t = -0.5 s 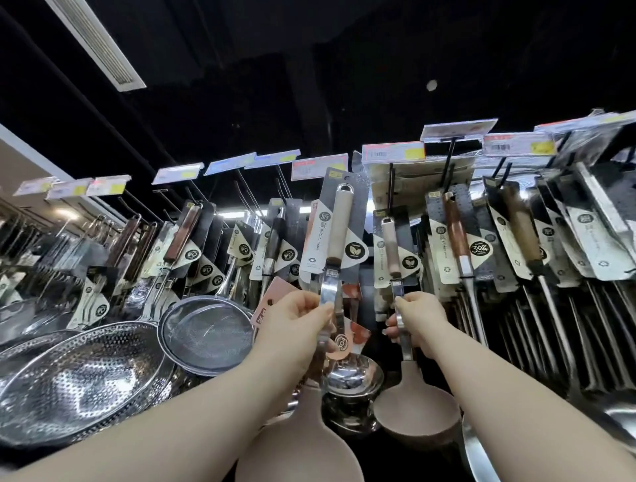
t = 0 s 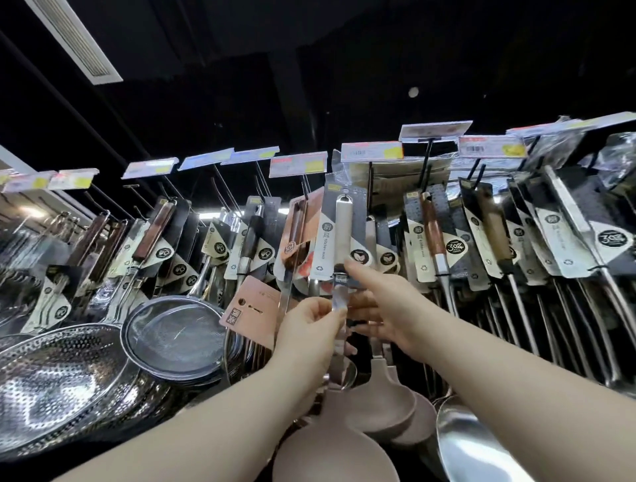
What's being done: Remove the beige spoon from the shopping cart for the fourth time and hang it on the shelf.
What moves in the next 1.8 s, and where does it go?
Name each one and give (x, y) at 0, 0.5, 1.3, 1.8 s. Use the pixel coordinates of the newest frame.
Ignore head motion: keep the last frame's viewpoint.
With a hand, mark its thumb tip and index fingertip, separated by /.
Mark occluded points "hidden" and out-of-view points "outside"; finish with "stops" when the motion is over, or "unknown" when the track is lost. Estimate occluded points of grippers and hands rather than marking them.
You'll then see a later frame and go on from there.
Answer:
beige ladle with steel shaft: (339, 323) (385, 308) (382, 308) (375, 320)
left hand: (347, 304)/(353, 311) (386, 286)/(395, 288) (382, 301)/(391, 301) (385, 345)/(377, 326)
right hand: (342, 261)/(332, 293) (370, 248)/(369, 247) (370, 258)/(372, 259) (361, 277)/(370, 274)

